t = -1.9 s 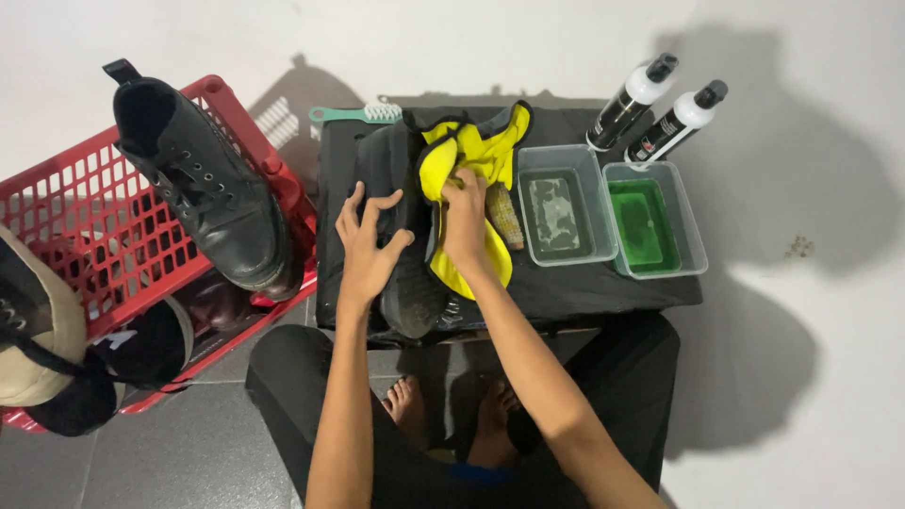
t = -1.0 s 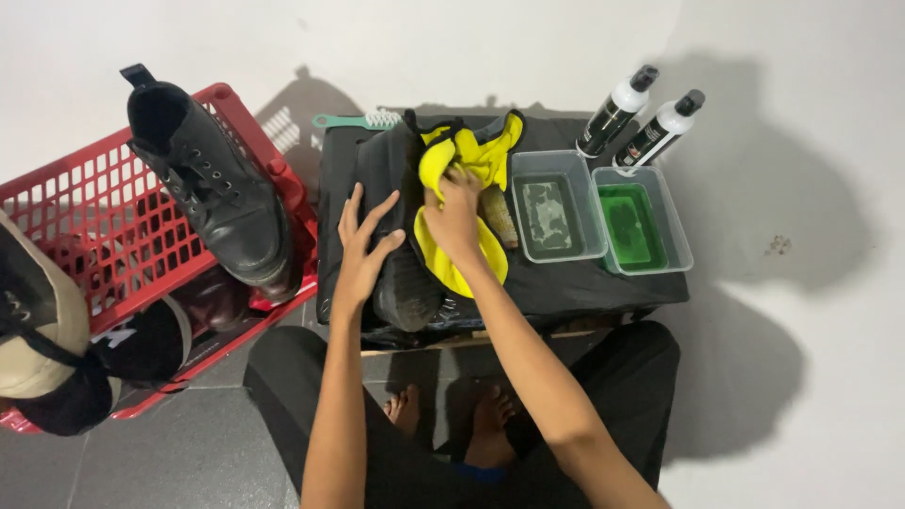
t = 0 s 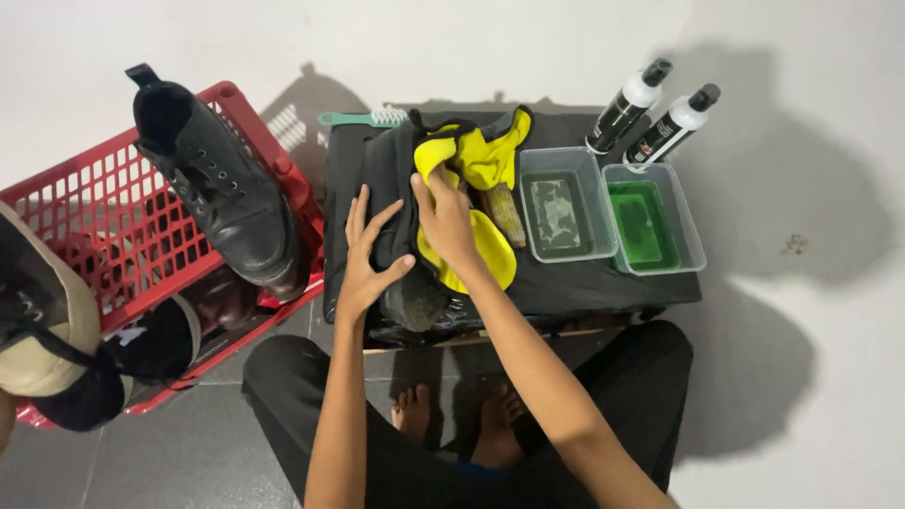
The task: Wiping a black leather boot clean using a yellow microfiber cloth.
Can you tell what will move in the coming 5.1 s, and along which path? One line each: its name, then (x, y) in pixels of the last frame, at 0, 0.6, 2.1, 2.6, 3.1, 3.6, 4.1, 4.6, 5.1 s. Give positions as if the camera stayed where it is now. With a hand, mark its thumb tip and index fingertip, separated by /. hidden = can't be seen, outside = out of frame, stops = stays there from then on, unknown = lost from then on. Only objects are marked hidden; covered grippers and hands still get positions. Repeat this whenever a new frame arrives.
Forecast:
yellow and grey microfiber cloth: (464, 219) (466, 215) (467, 225) (473, 198) (453, 208) (453, 196) stops
right hand: (407, 177)/(414, 202) (466, 182)/(470, 158) (448, 189)/(439, 168) (510, 149)/(512, 137) (408, 194)/(436, 163) (434, 193)/(424, 159) (429, 188)/(427, 198) (439, 189)/(444, 187) (434, 187)/(441, 179)

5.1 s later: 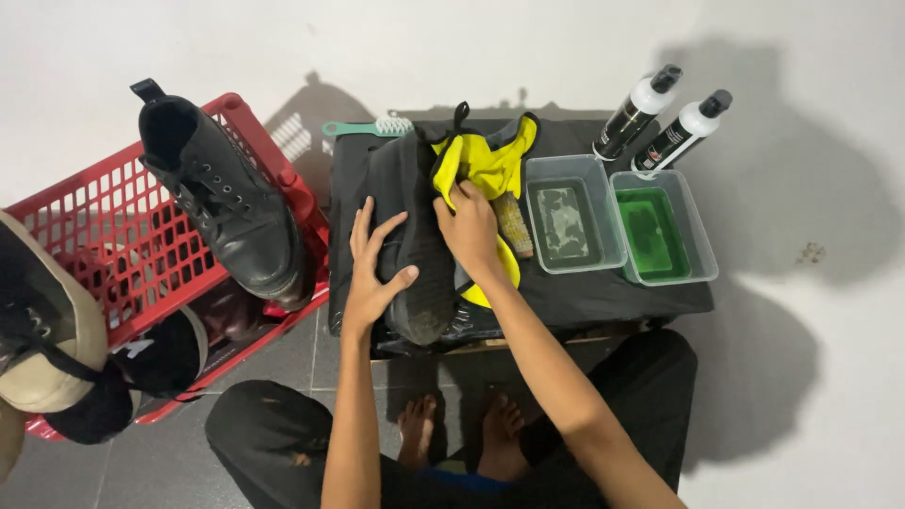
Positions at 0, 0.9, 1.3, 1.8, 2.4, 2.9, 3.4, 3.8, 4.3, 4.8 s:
yellow and grey microfiber cloth: (458, 209) (460, 209) (462, 213) (470, 206) (462, 227) (472, 237) (474, 242) (475, 257) (466, 238) (474, 232)
right hand: (439, 197)/(445, 189) (437, 202)/(448, 224) (433, 189)/(447, 221) (429, 174)/(431, 185) (434, 236)/(448, 259) (430, 221)/(460, 253) (403, 215)/(420, 248) (426, 244)/(448, 276) (412, 222)/(421, 235) (471, 216)/(466, 213)

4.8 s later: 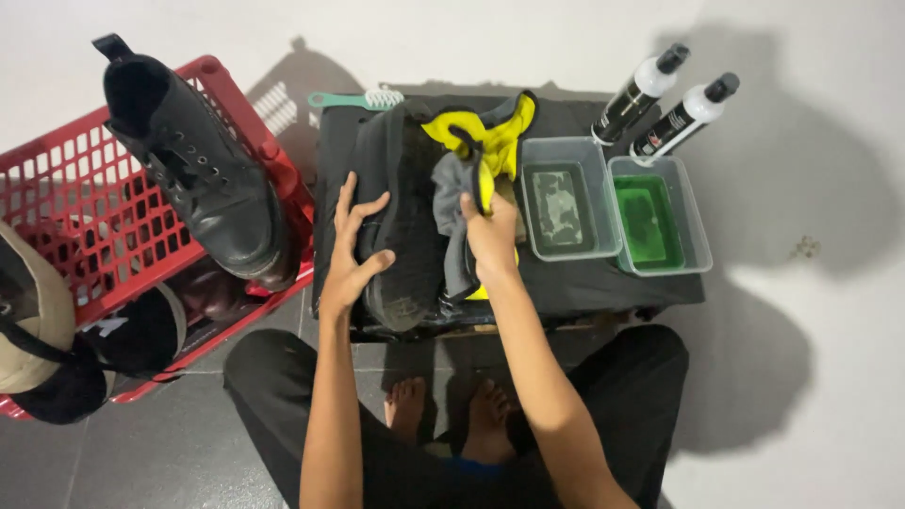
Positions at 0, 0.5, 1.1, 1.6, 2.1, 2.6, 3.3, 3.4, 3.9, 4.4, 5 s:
yellow and grey microfiber cloth: (467, 215) (462, 240) (454, 219) (459, 236) (458, 237) (464, 198) (455, 213) (452, 213) (453, 187) (422, 206) (454, 213)
right hand: (464, 197)/(459, 195) (436, 252)/(428, 243) (426, 202)/(417, 188) (398, 224)/(418, 256) (414, 211)/(436, 252) (486, 150)/(473, 158) (422, 211)/(424, 231) (420, 207)/(425, 240) (469, 160)/(492, 145) (404, 213)/(401, 191) (458, 178)/(477, 189)

